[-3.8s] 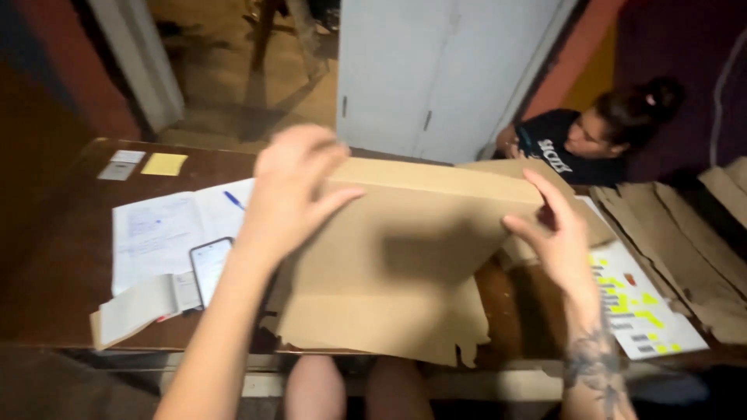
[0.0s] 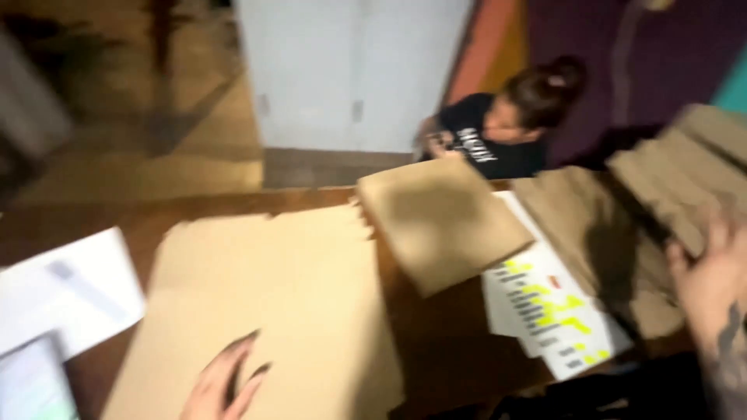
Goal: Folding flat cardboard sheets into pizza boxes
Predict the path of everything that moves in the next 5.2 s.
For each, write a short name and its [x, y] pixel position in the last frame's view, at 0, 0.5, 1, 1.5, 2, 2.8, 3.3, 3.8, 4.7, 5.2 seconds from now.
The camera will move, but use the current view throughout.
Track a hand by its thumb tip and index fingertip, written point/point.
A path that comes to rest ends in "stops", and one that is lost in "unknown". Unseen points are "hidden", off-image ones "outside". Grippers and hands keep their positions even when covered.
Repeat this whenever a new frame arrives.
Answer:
cardboard pizza box base sheet: [263, 327] [263, 327] [281, 298] [287, 305] [274, 304] [272, 307] [272, 305] [285, 327] [268, 309] [285, 293]
left hand: [263, 372]/[256, 333] outside/[209, 365] [186, 408]/[176, 410] [259, 393]/[255, 350] [178, 405]/[151, 392] [170, 408]/[161, 412] [166, 413]/[165, 410] outside/[238, 402] outside [183, 397]/[152, 394]

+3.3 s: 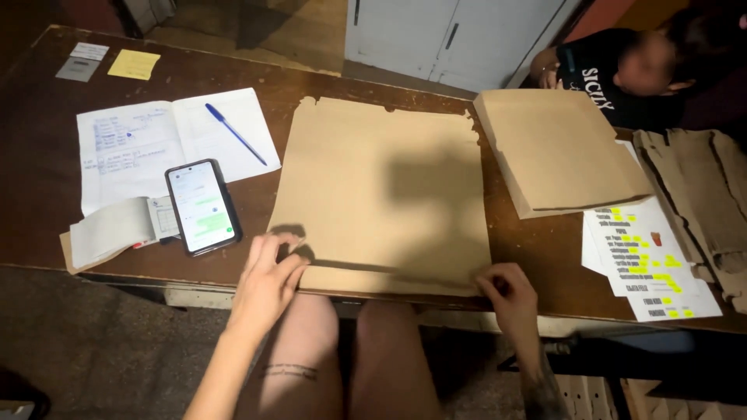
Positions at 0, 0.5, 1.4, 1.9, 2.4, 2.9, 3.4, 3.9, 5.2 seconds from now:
cardboard pizza box base sheet: [383, 198] [401, 215] [367, 197] [378, 190] [378, 192] [385, 194] [403, 234] [371, 222] [378, 191]
left hand: [304, 262]/[303, 260] [356, 288]/[372, 263] [287, 293]/[288, 279] [307, 257]/[280, 251] [379, 283]/[369, 263] [380, 282]/[369, 269] [324, 271]/[323, 282] [313, 309]/[322, 302] [314, 267]/[284, 258]
right hand: [480, 279]/[485, 276] [383, 297]/[375, 280] [456, 290]/[452, 282] [439, 273]/[446, 271] [470, 316]/[473, 275] [474, 286]/[483, 275] [525, 286]/[507, 263] [427, 306]/[422, 298] [485, 292]/[483, 289]

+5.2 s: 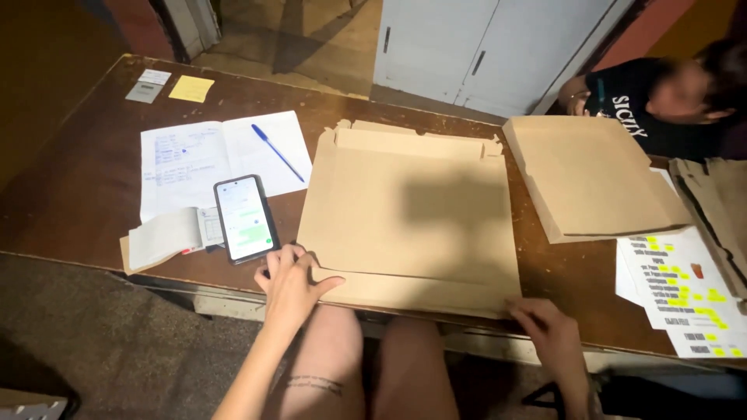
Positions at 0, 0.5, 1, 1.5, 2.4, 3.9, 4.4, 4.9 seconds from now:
cardboard pizza box base sheet: [411, 210] [411, 218] [426, 230] [406, 228] [403, 224] [394, 201] [398, 214] [399, 216]
left hand: [343, 282]/[315, 272] [341, 299]/[331, 280] [371, 312]/[398, 293] [330, 333]/[334, 310] [324, 322]/[341, 296] [377, 278]/[354, 258] [326, 309]/[327, 303] [401, 334]/[419, 318]
right hand: [513, 315]/[510, 312] [518, 308]/[517, 308] [416, 379]/[409, 356] [448, 328]/[435, 299] [464, 308]/[454, 296] [418, 258]/[432, 248] [413, 316]/[419, 281] [438, 342]/[442, 314]

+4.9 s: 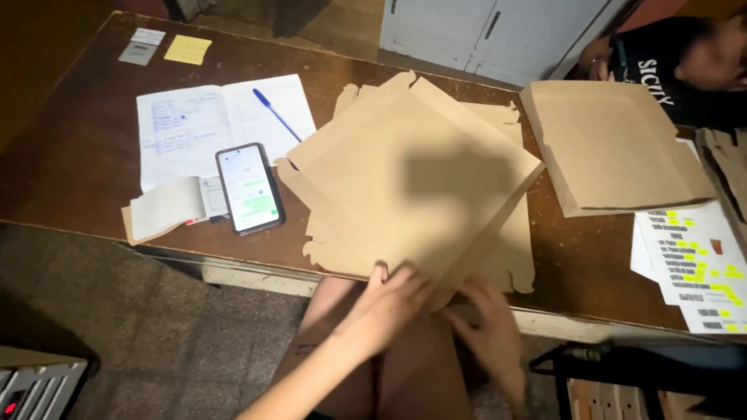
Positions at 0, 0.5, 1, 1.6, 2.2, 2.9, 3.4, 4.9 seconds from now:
cardboard pizza box base sheet: [411, 187] [410, 182] [422, 180] [416, 180] [411, 178] [425, 176] [399, 181] [404, 167]
left hand: [411, 306]/[430, 291] [404, 297]/[412, 285] [433, 275]/[426, 275] [459, 267]/[449, 264] [452, 264]/[461, 266] [334, 247]/[354, 234] [432, 320]/[458, 293] [404, 261]/[417, 243]
right hand: [448, 315]/[453, 287] [442, 317]/[442, 291] [483, 295]/[481, 295] [483, 287]/[483, 284] [471, 281]/[470, 276] [525, 261]/[529, 251] [469, 299]/[475, 264] [474, 284]/[475, 281]

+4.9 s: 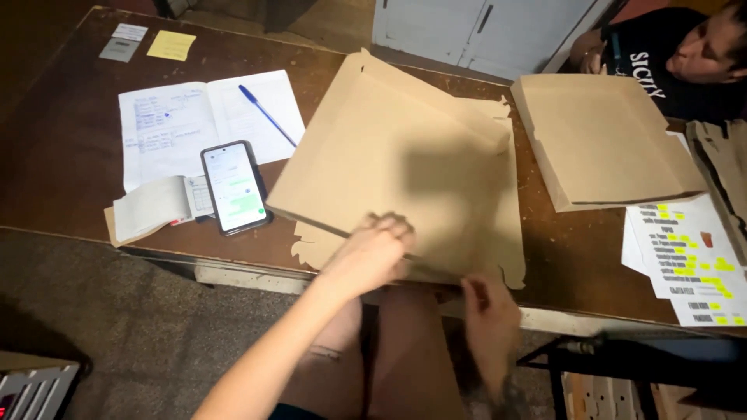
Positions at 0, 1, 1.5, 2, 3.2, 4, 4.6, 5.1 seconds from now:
cardboard pizza box base sheet: [394, 166] [414, 185] [422, 180] [416, 175] [406, 187] [409, 182] [406, 173] [427, 177]
left hand: [396, 261]/[409, 243] [417, 295]/[434, 288] [424, 269]/[431, 280] [413, 268]/[424, 270] [410, 309]/[414, 281] [416, 284]/[430, 289] [408, 281]/[424, 282] [377, 245]/[385, 234]
right hand: [467, 283]/[468, 279] [458, 311]/[462, 296] [460, 301]/[462, 304] [441, 286]/[444, 286] [435, 321]/[457, 292] [463, 307]/[468, 307] [439, 287]/[442, 288] [500, 283]/[500, 282]

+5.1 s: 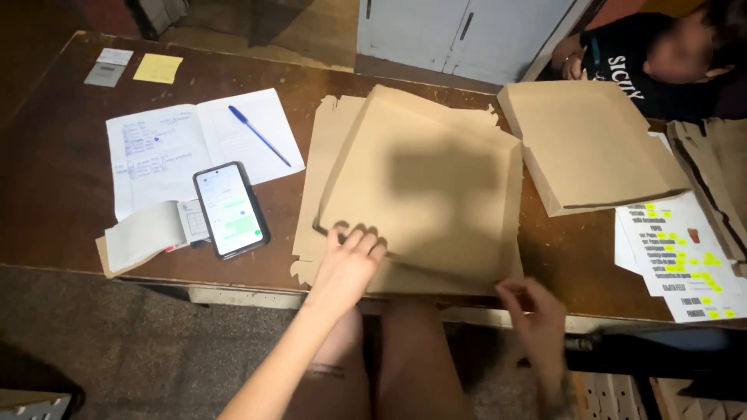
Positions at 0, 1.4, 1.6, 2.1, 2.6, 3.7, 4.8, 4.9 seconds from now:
cardboard pizza box base sheet: [423, 192] [379, 193] [379, 193] [379, 193] [379, 193] [386, 214] hidden hidden
folded cardboard pizza box lid: [588, 147] [651, 236] [573, 227] [433, 173] [433, 167] [415, 183] [510, 88] [518, 97]
left hand: [376, 259]/[383, 248] [463, 255]/[438, 148] [415, 246]/[396, 174] [335, 187]/[328, 164] [355, 201]/[345, 167] [338, 236]/[311, 217] [381, 193]/[338, 63] [381, 201]/[357, 106]
right hand: [498, 292]/[499, 290] outside outside [506, 152]/[537, 132] [494, 159]/[505, 157] [491, 181]/[501, 173] [617, 195]/[700, 121] [629, 201]/[704, 143]

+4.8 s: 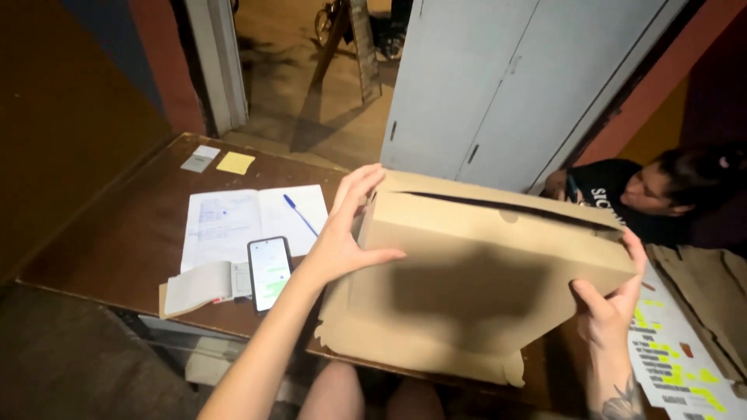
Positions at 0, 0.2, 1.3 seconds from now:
cardboard pizza box base sheet: [479, 280] [506, 305] hidden
folded cardboard pizza box lid: [496, 201] [503, 207] [499, 242]
left hand: [403, 255]/[386, 174] [403, 260]/[394, 198] [399, 264]/[384, 221]
right hand: [577, 282]/[629, 234] [583, 285]/[628, 247] [600, 330]/[627, 304]

